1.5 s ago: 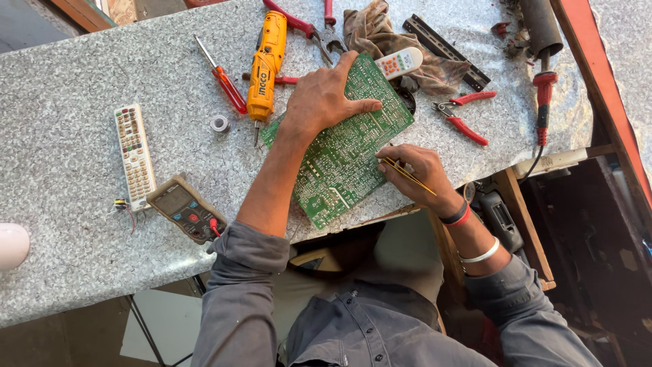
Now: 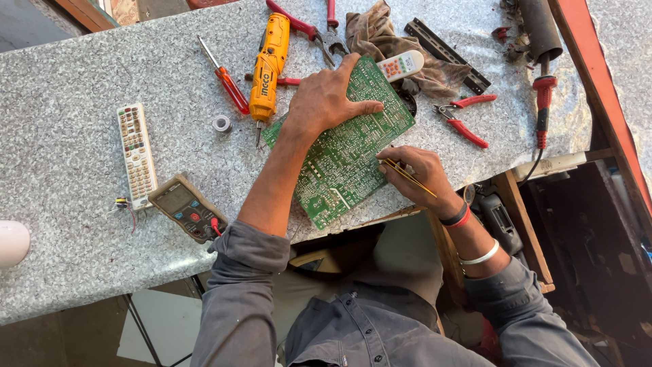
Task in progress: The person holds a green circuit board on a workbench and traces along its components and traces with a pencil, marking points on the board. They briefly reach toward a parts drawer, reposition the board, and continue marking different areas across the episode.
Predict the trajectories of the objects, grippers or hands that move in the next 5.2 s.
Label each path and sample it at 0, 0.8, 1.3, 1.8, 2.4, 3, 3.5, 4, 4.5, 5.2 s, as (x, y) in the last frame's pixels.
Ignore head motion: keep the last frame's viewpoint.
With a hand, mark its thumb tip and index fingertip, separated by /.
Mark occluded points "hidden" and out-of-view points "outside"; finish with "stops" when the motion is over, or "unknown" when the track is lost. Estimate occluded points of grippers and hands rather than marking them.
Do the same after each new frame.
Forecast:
yellow pencil-like tool: (413, 179) (414, 178) (414, 177) (413, 177) (412, 178) (453, 146) (443, 158) (448, 159) (439, 158) (429, 147)
left hand: (383, 114)/(354, 56) (384, 113)/(354, 55) (383, 113)/(354, 55) (383, 112)/(354, 56) (383, 113)/(354, 55) (379, 99)/(346, 26) (292, 27)/(312, 15) (353, 75)/(336, 78) (358, 80)/(336, 93) (358, 81)/(334, 92)
right hand: (381, 169)/(379, 157) (382, 168)/(380, 158) (383, 166)/(380, 156) (382, 168)/(379, 157) (382, 168)/(379, 157) (443, 124)/(419, 113) (418, 144)/(401, 139) (410, 160)/(415, 173) (391, 147)/(406, 155) (393, 147)/(394, 141)

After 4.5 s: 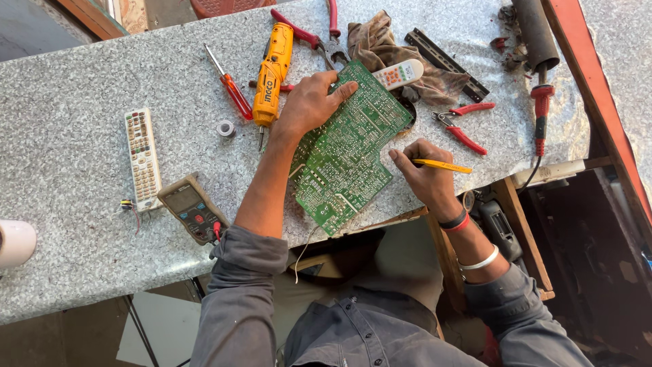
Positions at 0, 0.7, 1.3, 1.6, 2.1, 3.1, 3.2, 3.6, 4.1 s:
yellow pencil-like tool: (438, 164) (428, 153) (427, 149) (418, 125) (402, 126) (387, 132) stops
left hand: (359, 88)/(337, 99) (359, 89)/(335, 99) (359, 87)/(335, 96) (360, 87)/(335, 96) (359, 88)/(335, 98) (359, 89)/(334, 100) (359, 89)/(334, 100) (360, 89)/(334, 99) (246, 38)/(177, 45)
right hand: (391, 153)/(406, 161) (392, 153)/(394, 147) (395, 151)/(397, 150) (401, 146)/(406, 161) (408, 144)/(401, 153) (398, 148)/(393, 154) stops

